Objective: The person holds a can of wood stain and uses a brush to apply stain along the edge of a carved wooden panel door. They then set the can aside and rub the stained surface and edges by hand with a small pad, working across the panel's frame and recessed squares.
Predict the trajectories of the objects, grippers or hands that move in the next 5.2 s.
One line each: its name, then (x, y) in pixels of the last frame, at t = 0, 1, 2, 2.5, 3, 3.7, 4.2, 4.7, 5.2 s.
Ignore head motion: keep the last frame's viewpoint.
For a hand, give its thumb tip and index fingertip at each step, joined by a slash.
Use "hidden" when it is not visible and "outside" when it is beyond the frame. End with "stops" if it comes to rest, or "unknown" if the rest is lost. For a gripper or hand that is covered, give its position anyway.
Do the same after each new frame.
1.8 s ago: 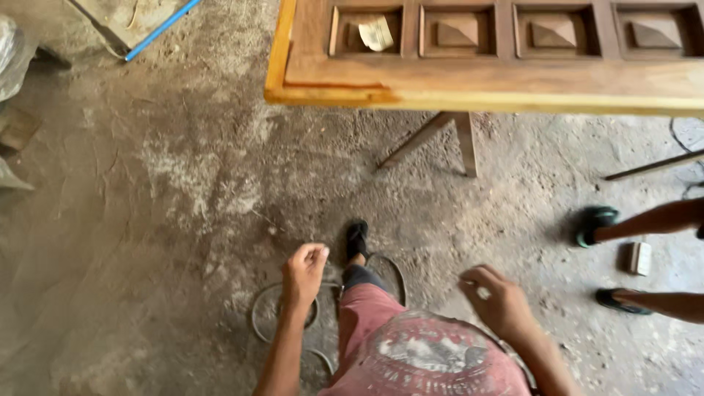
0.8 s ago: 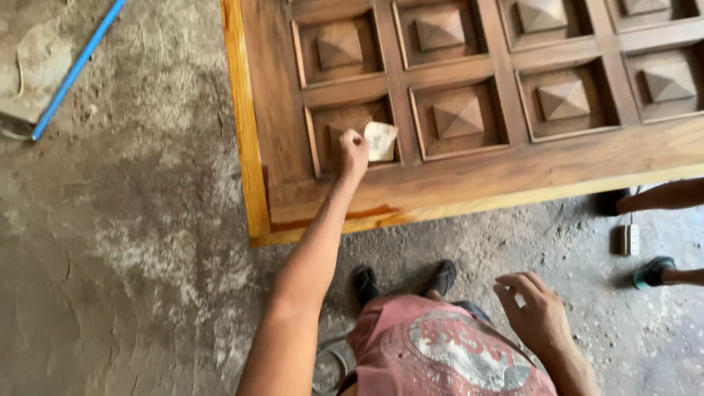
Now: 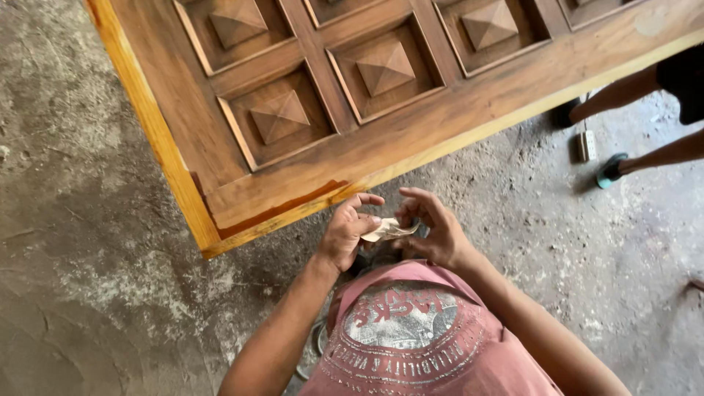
small piece of sandpaper: (387, 230) (473, 135) (511, 79) (551, 67) (559, 60) (493, 85) (401, 117) (370, 132) (391, 133)
left hand: (389, 222)/(391, 204) (314, 114)/(277, 97) stops
right hand: (400, 244)/(400, 196) (471, 152)/(461, 131) (513, 84)/(505, 73) (496, 85)/(491, 86) (539, 69)/(531, 68) (480, 104)/(476, 100) (394, 131)/(390, 125) (367, 155)/(353, 142) (398, 164)/(380, 139)

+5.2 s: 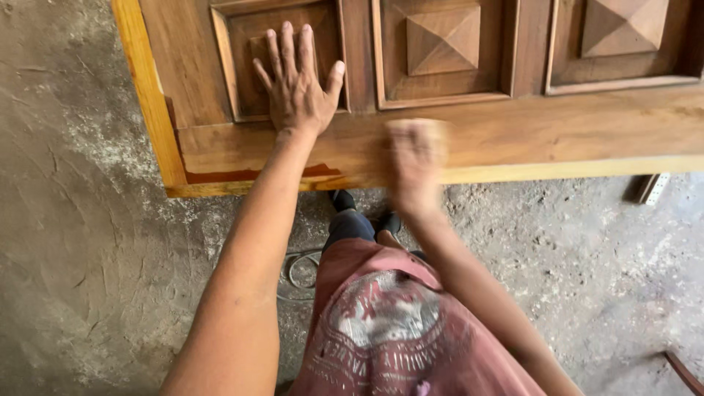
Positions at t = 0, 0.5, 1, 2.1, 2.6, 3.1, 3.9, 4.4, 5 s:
small piece of sandpaper: (420, 131) (395, 148) (482, 129) (665, 104) (675, 139) (500, 160) (593, 154) (496, 150) hidden
left hand: (338, 63)/(303, 25) (340, 62)/(305, 24) (332, 62)/(298, 23) (336, 65)/(303, 26) (341, 63)/(305, 26) (410, 165)/(405, 114) (582, 176)/(604, 159) (474, 168)/(480, 147) (427, 167)/(414, 150)
right hand: (417, 163)/(407, 129) (405, 181)/(390, 152) (495, 140)/(489, 115) (609, 118)/(603, 112) (613, 156)/(617, 145) (535, 153)/(520, 160) (588, 60)/(616, 6) (580, 64)/(611, 8) (578, 62)/(610, 3)

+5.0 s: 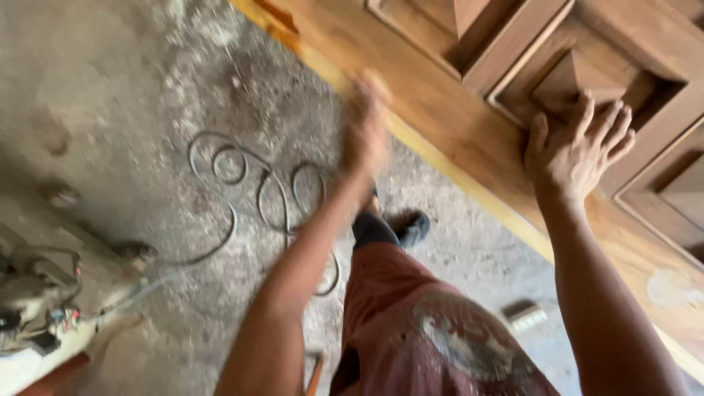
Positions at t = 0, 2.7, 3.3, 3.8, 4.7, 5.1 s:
small piece of sandpaper: hidden (380, 42) (346, 60) (318, 75) (316, 5) outside
left hand: (376, 111)/(376, 84) (382, 45)/(386, 45) (408, 146)/(417, 138) (324, 69)/(327, 67) (170, 83)/(171, 78) (190, 93)/(191, 84)
right hand: (538, 119)/(592, 92) (564, 146)/(594, 124) (536, 153)/(569, 132) (309, 105)/(318, 62) (301, 16)/outside outside

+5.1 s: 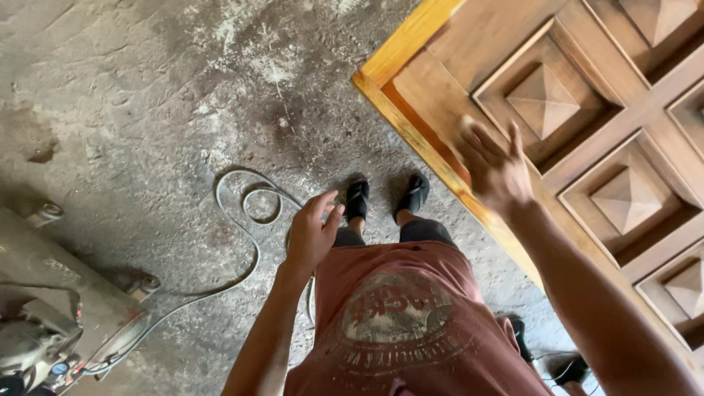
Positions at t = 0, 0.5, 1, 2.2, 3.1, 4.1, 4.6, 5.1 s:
small piece of sandpaper: (469, 129) (469, 119) (464, 133) (498, 150) (600, 203) (654, 105) (674, 86) outside
left hand: (335, 209)/(328, 194) (325, 220)/(317, 206) (324, 203)/(317, 191) (529, 72)/(516, 49) (525, 78)/(514, 52) (519, 78)/(513, 48) stops
right hand: (445, 137)/(441, 123) (446, 137)/(445, 115) (455, 163)/(455, 147) (486, 170)/(493, 143) (560, 199)/(574, 186) (623, 127)/(641, 106) (652, 102)/(679, 78) outside

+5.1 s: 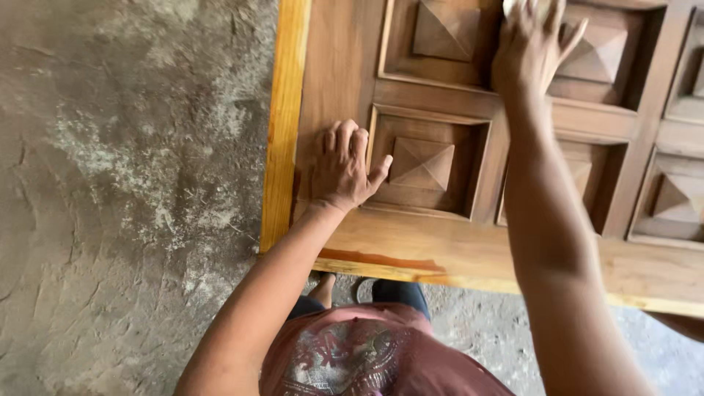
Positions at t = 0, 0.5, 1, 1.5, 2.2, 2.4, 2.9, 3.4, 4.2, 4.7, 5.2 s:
small piece of sandpaper: (516, 7) (518, 2) (502, 203) (504, 128) (495, 201) (506, 110) (478, 177) (445, 152) (384, 106) (361, 80) (339, 54)
left hand: (388, 157)/(363, 132) (389, 156)/(364, 132) (389, 155)/(363, 132) (387, 153)/(361, 133) (388, 155)/(363, 133) (384, 152)/(362, 130) (388, 154)/(364, 133) (390, 154)/(365, 129) (384, 152)/(364, 136) (354, 148)/(354, 126) (366, 101)/(364, 67)
right hand: (519, 13)/outside (509, 22)/outside (495, 214)/(498, 197) (485, 146)/(492, 125) (477, 195)/(484, 175) (491, 137)/(495, 115) (452, 178)/(458, 164) (457, 179)/(458, 166) (400, 109)/(401, 101) (482, 179)/(484, 174) (499, 186)/(527, 170)

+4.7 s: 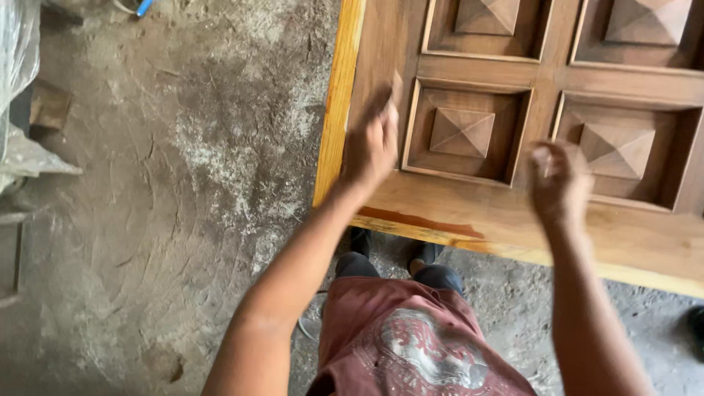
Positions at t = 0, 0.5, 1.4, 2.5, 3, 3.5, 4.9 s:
small piece of sandpaper: (409, 61) (390, 40) (395, 33) (380, 57) (388, 53) (382, 135) (383, 138)
left hand: (400, 120)/(400, 101) (413, 80)/(413, 50) (408, 67)/(417, 38) (401, 88)/(407, 69) (408, 83)/(413, 58) (402, 144)/(406, 117) (403, 136)/(411, 122)
right hand: (530, 153)/(533, 149) (553, 163)/(586, 148) (553, 165)/(587, 148) (554, 169)/(586, 153) (556, 165)/(589, 149) (554, 170)/(585, 153) (552, 156)/(585, 139)

